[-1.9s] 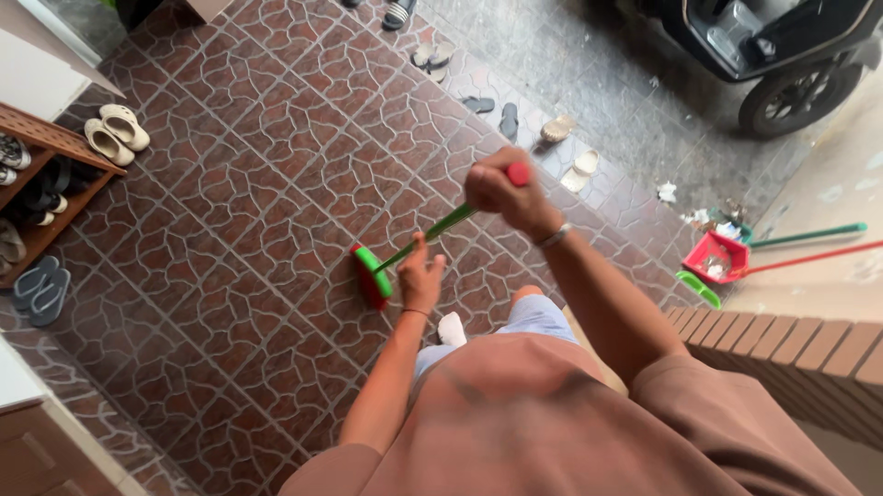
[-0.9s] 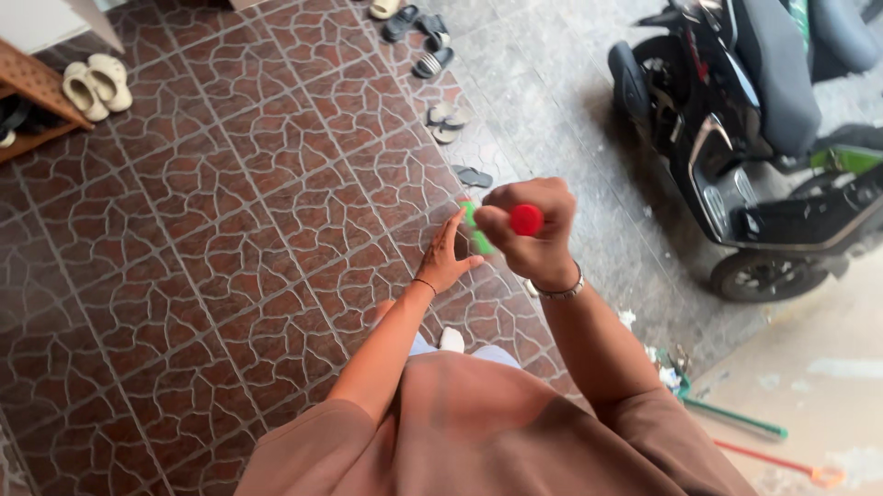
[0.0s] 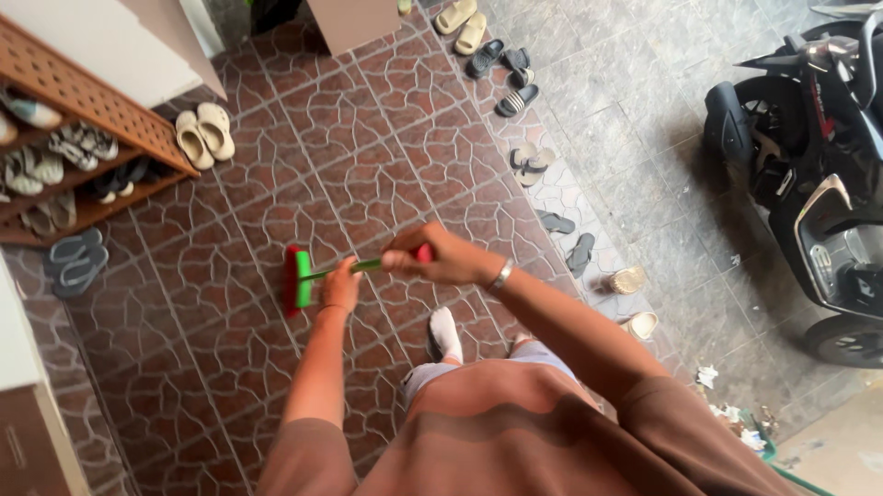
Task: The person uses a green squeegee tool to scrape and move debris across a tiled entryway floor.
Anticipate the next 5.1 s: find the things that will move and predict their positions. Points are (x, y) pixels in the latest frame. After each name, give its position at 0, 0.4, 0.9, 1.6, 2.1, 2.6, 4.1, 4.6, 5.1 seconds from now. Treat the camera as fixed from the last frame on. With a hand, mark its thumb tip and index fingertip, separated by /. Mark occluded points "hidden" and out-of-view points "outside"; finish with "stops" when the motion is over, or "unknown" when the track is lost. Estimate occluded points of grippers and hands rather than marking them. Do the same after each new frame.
green broom with red bristles and red handle tip: (362, 266) (465, 156) (525, 38) outside outside outside (553, 125) (355, 264) (318, 271)
left hand: (362, 273)/(356, 256) (463, 184)/(457, 175) (529, 75)/(525, 64) (397, 29)/(396, 23) outside (500, 0)/outside (534, 173)/(543, 179) (351, 307)/(363, 318) (343, 281)/(349, 293)
right hand: (386, 264)/(387, 267) (449, 74)/(463, 122) outside outside outside outside (558, 40)/(533, 79) (363, 196)/(376, 163) (210, 298)/(226, 273)

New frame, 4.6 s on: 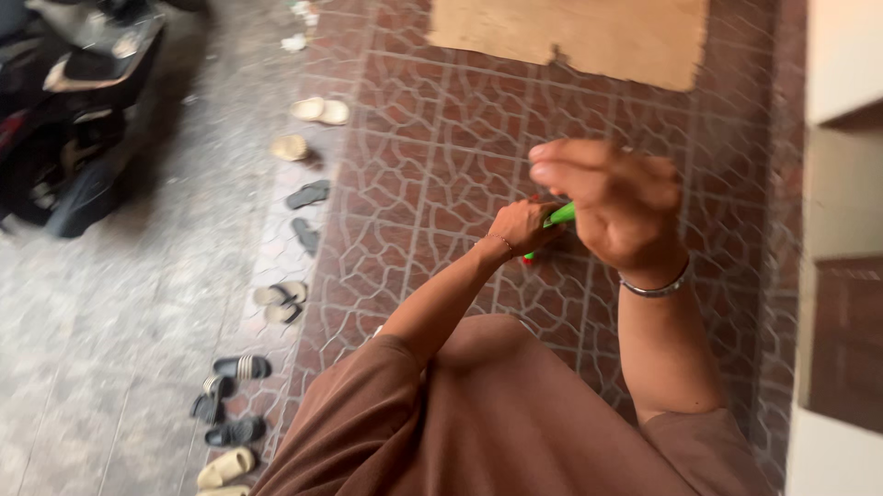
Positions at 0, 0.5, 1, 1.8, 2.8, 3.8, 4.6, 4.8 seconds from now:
green broom with red bristles and red handle tip: (559, 216) (578, 255) (413, 285) outside (540, 355) outside (754, 229) (652, 178)
left hand: (561, 228)/(556, 215) (547, 262)/(549, 251) (410, 286)/(407, 278) (680, 453)/(699, 428) (513, 341)/(513, 329) outside (685, 237)/(687, 230) (617, 200)/(615, 194)
right hand: (575, 160)/(552, 167) (708, 229)/(686, 239) (514, 301)/(501, 306) outside (678, 398)/(663, 389) outside outside (817, 183)/(810, 192)

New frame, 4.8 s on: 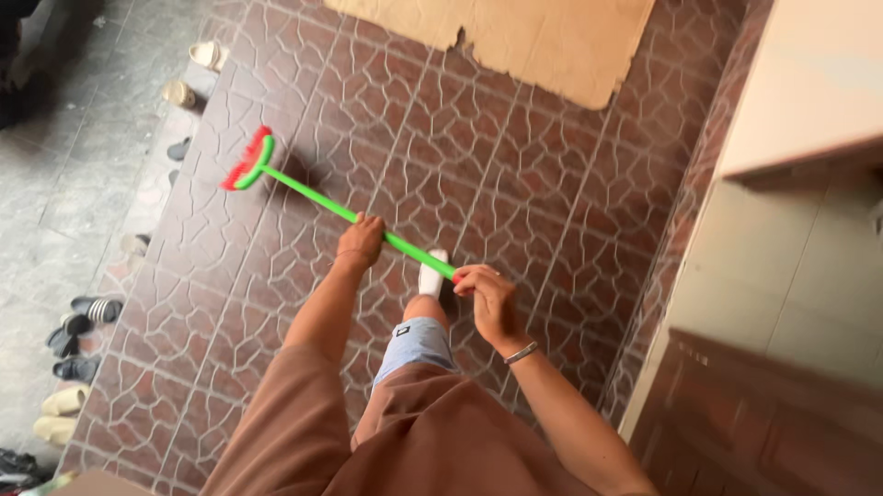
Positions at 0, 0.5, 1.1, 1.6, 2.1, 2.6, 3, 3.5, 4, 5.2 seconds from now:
green broom with red bristles and red handle tip: (362, 222) (564, 26) outside outside outside outside outside outside outside (182, 101)
left hand: (383, 233)/(383, 226) (547, 71)/(557, 55) outside outside outside outside outside outside outside (246, 144)/(246, 152)
right hand: (477, 273)/(463, 283) outside outside outside outside outside outside outside outside outside

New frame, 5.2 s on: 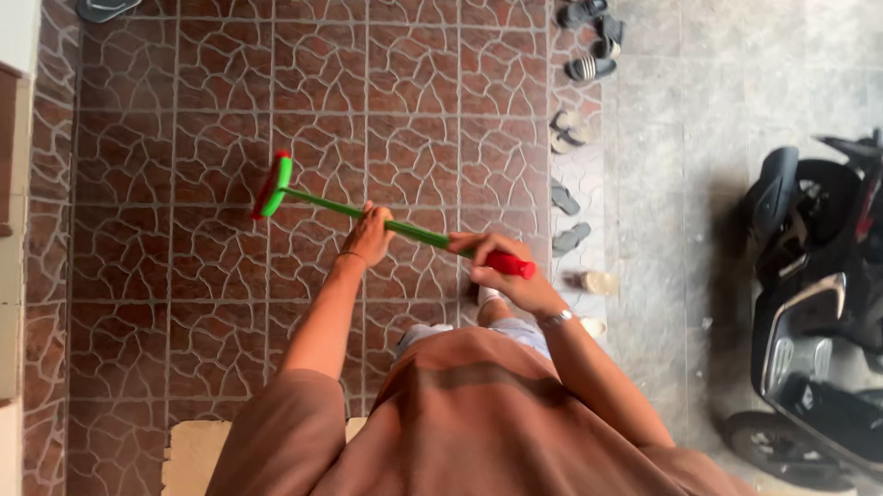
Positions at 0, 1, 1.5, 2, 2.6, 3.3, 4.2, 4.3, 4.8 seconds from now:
green broom with red bristles and red handle tip: (393, 226) (575, 53) outside outside outside outside outside outside outside
left hand: (394, 230)/(388, 222) (555, 114)/(564, 87) outside outside outside outside outside outside (451, 7)/(460, 20)
right hand: (475, 271)/(483, 273) (559, 13)/(576, 29) outside outside outside outside outside outside outside

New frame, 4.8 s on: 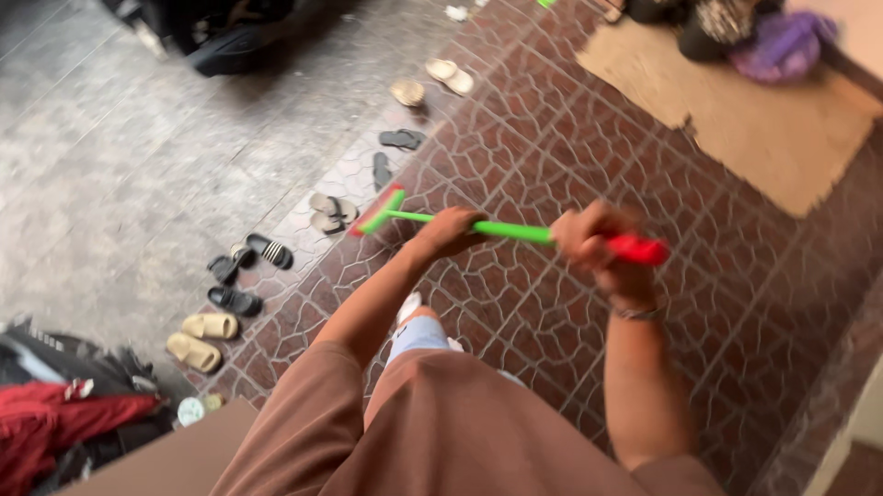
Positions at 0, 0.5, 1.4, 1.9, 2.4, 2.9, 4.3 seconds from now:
green broom with red bristles and red handle tip: (490, 227) (625, 216) (531, 100) (785, 301) (713, 379) (469, 274) (615, 435)
left hand: (485, 238)/(485, 225) (614, 252)/(621, 242) (504, 136)/(510, 133) (702, 316)/(724, 312) (661, 380)/(675, 374) (464, 274)/(467, 268) (581, 417)/(585, 403)
right hand: (593, 246)/(586, 247) (653, 147)/(655, 168) (628, 101)/(609, 119) outside outside (579, 328)/(568, 316) outside

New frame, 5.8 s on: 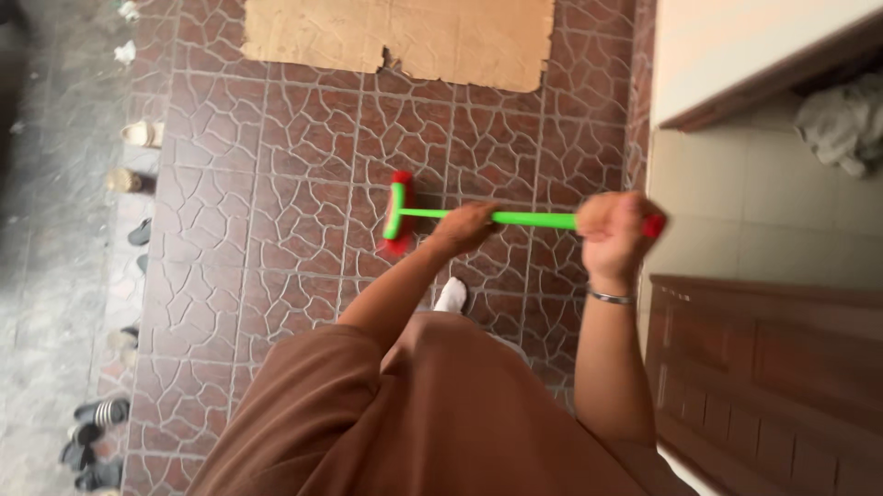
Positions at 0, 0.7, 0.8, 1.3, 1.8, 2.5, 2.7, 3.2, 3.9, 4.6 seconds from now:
green broom with red bristles and red handle tip: (502, 216) outside outside outside outside outside outside outside outside outside
left hand: (498, 226)/(498, 214) (457, 33)/(454, 25) outside outside outside outside outside outside outside outside
right hand: (632, 202)/(614, 232) outside outside outside outside outside outside outside outside outside

